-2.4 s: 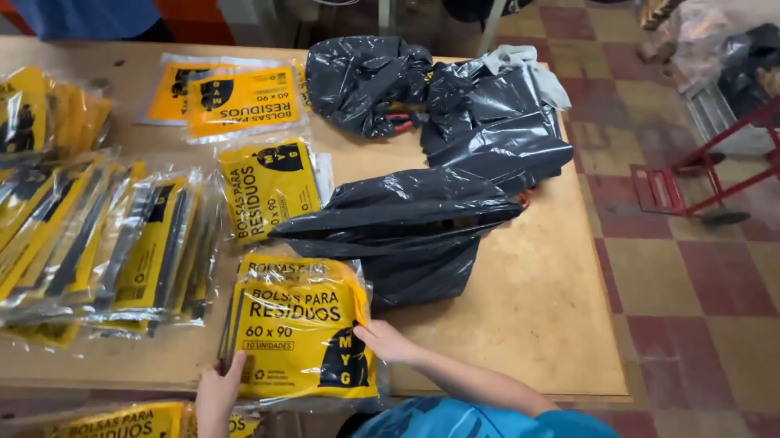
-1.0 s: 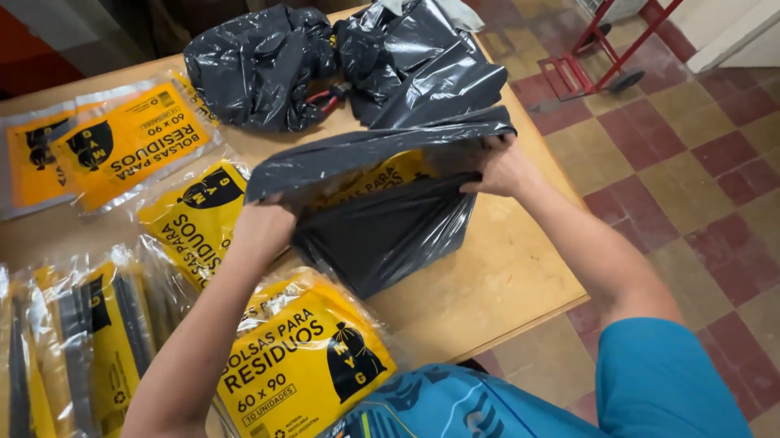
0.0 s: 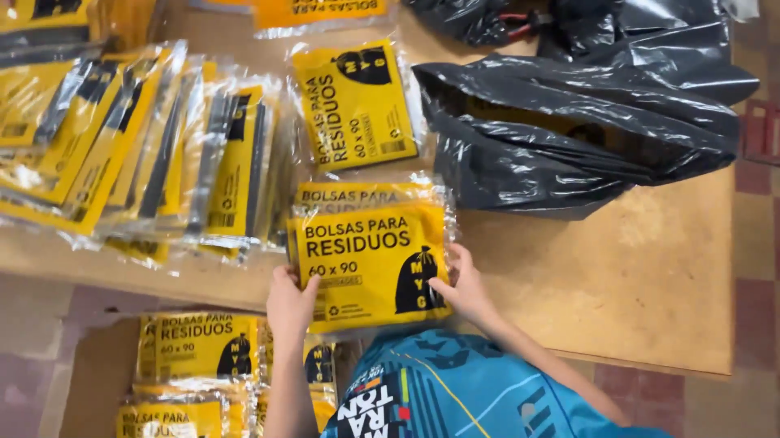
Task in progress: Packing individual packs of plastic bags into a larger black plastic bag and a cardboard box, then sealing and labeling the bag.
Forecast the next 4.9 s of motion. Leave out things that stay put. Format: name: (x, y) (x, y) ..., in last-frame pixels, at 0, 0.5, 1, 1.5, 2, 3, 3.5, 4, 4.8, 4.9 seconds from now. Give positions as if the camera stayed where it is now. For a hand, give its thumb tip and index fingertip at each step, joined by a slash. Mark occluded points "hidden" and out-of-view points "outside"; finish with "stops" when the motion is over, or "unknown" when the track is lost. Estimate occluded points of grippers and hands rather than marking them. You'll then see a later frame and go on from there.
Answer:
bunch of yellow trash bag packs: (369, 265) (367, 265) (444, 278) (530, 284) (531, 282) (556, 283) (556, 283) hidden hidden hidden
bunch of yellow trash bag packs: (366, 195) (366, 195) (366, 195) (366, 195) (358, 235) (373, 268) (479, 295) (554, 288) stops
left hand: (324, 279)/(297, 271) (306, 272)/(287, 274) (391, 317)/(393, 306) (487, 271)/(472, 254) (314, 243)/(284, 246) (338, 276)/(326, 279) (441, 346)/(434, 341) (511, 275)/(491, 271) (340, 277)/(330, 277) (333, 275)/(318, 275)
right hand: (427, 284)/(450, 244) (419, 281)/(439, 245) (473, 271)/(493, 262) (599, 285)/(598, 285) (597, 271)/(619, 263) (422, 277)/(433, 265) (511, 286)/(513, 260) (598, 293)/(610, 299) (427, 266)/(453, 234) (426, 270)/(445, 233)

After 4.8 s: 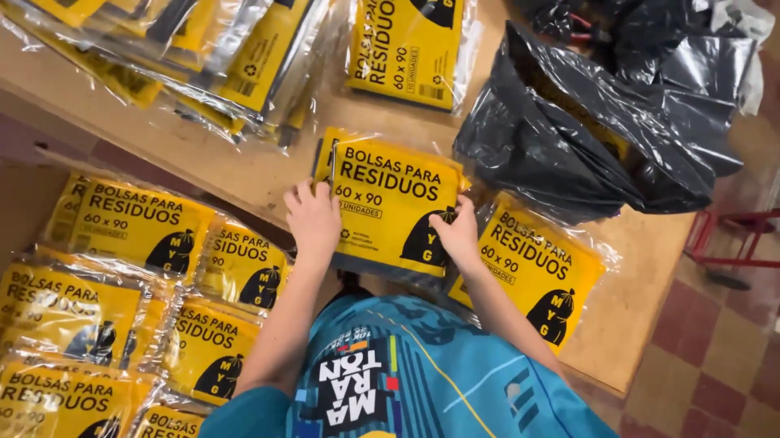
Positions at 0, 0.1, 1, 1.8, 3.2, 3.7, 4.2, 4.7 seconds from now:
bunch of yellow trash bag packs: (392, 204) (386, 203) (550, 275) (528, 270) (517, 265) stops
bunch of yellow trash bag packs: hidden hidden hidden (206, 389) (160, 337) (207, 342) (201, 346) (163, 338)
left hand: (333, 200)/(324, 196) (327, 195)/(311, 189) (525, 257)/(515, 244) (467, 260)/(449, 235) (223, 340)/(229, 344) (195, 323)/(196, 309) (202, 333)/(211, 310) (204, 368)/(196, 354)
right hand: (426, 218)/(458, 197) (425, 220)/(454, 193) (608, 291)/(602, 285) (592, 273)/(582, 277) (305, 306)/(302, 293) (313, 307)/(309, 294) (308, 310)/(305, 298) (307, 335)/(300, 325)

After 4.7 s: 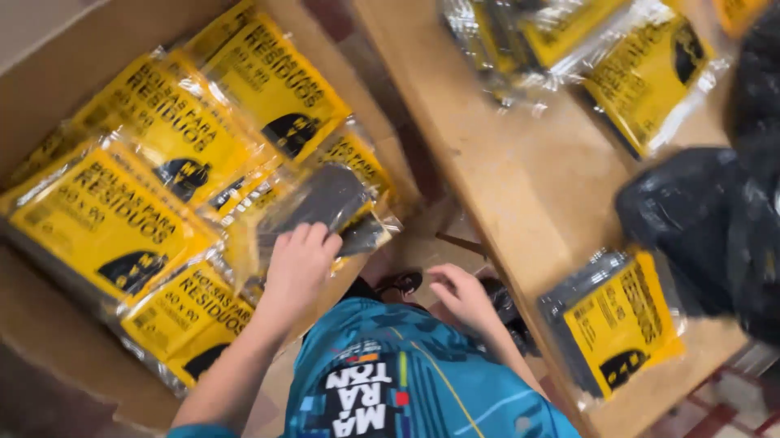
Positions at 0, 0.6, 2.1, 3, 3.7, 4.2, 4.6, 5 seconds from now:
bunch of yellow trash bag packs: (319, 219) (703, 391) (628, 324) stops
left hand: (326, 264)/(330, 248) (655, 343)/(634, 286) (316, 169)/(303, 171) (326, 160)/(316, 162) (304, 269)/(305, 268) (257, 212)/(253, 206) (270, 220)/(263, 206) (263, 230)/(264, 224)
right hand: (432, 285)/(427, 272) (736, 427)/(753, 414) (547, 285)/(560, 271) (530, 284)/(540, 272) (512, 269)/(514, 256) (437, 247)/(437, 236) (447, 248)/(446, 237) (455, 254)/(454, 245)

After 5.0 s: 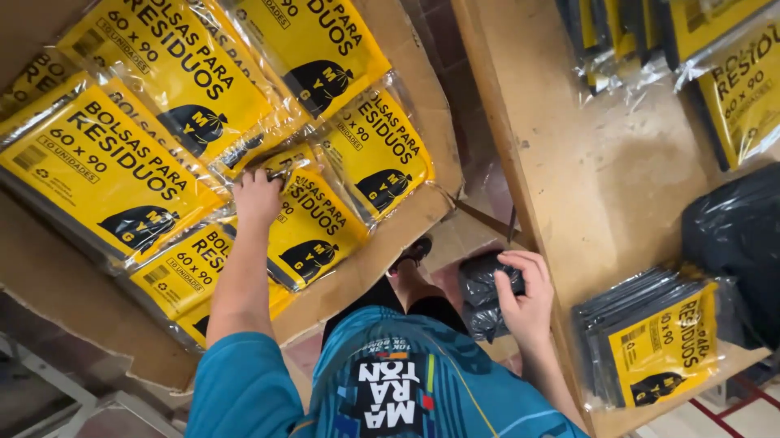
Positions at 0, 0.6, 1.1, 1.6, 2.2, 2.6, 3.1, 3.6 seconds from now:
bunch of yellow trash bag packs: (302, 221) (576, 320) outside (683, 374) (769, 435) (678, 369) (652, 353) (634, 338)
left hand: (279, 193)/(280, 186) (520, 401)/(539, 415) (705, 403)/(672, 387) (679, 363)/(680, 326) (725, 351)/(681, 337) (684, 363)/(674, 319) (649, 335)/(651, 297) (638, 320)/(635, 285)
right hand: (500, 268)/(501, 258) (588, 327)/(595, 274) outside (703, 414)/(700, 403) outside (707, 416)/(706, 412) (655, 388)/(644, 381) (641, 377)/(614, 368)

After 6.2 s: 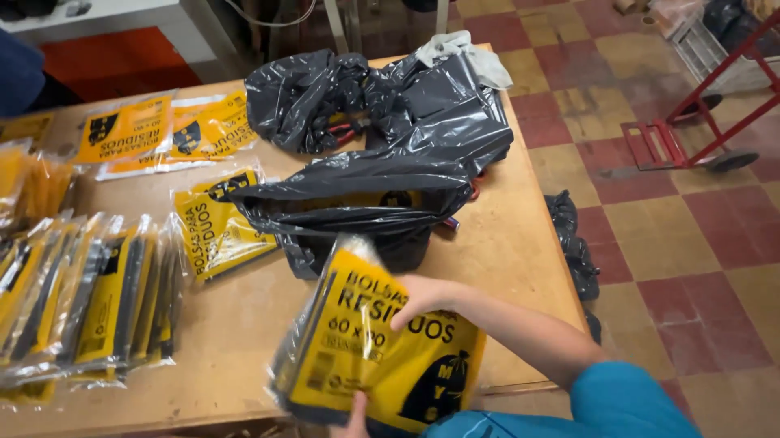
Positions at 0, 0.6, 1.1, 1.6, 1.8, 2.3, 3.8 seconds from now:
large black plastic bag: (360, 213) (328, 191) (349, 182) (342, 220) (330, 210) (336, 219) (284, 300)
bunch of yellow trash bag packs: (380, 347) (381, 265) (377, 251) (353, 218) (339, 219) (340, 221) (283, 314)
left hand: (351, 375)/(323, 374) (351, 172)/(349, 192) (339, 209)/(340, 199) (332, 310)/(327, 316) (329, 292)/(323, 296) (419, 231)/(417, 231) (132, 242)/(133, 259)
right hand: (385, 335)/(374, 304) (412, 261)/(413, 263) (411, 255)/(413, 257) (371, 220)/(375, 223) (352, 230)/(360, 236) (352, 294)/(384, 279) (396, 247)/(397, 261)

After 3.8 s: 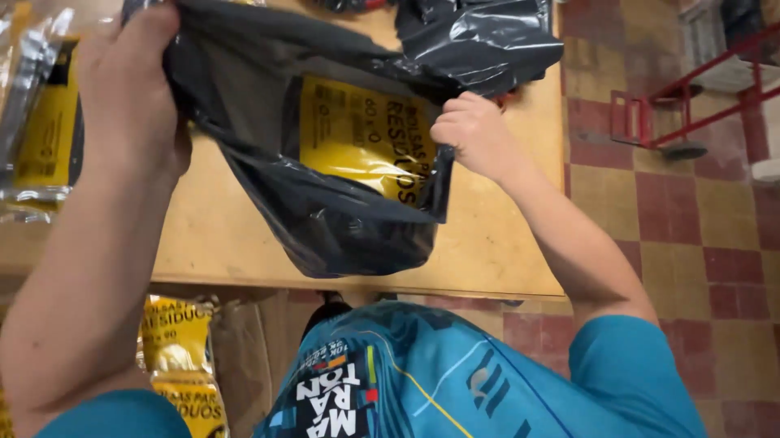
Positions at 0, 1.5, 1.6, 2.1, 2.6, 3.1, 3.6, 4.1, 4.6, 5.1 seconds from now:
large black plastic bag: (335, 152) (319, 177) (319, 181) (310, 185) (304, 177) (366, 191) (345, 203) (356, 196) (360, 189) (358, 189)
left hand: (182, 4)/(180, 30) (90, 124)/(121, 141) (30, 148)/(108, 153) (77, 173)/(125, 168) (327, 257)/(320, 205) (310, 213)/(258, 109) (359, 190)/(354, 175) (349, 213)/(353, 193) (357, 196)/(363, 182) (349, 188)/(356, 183)
right hand: (451, 130)/(452, 145) (338, 200)/(335, 147) (403, 158)/(423, 123) (469, 160)/(457, 144) (374, 253)/(368, 213) (426, 251)/(469, 180) (371, 183)/(376, 174) (368, 221)/(372, 220) (384, 224)/(366, 171) (440, 139)/(433, 135)

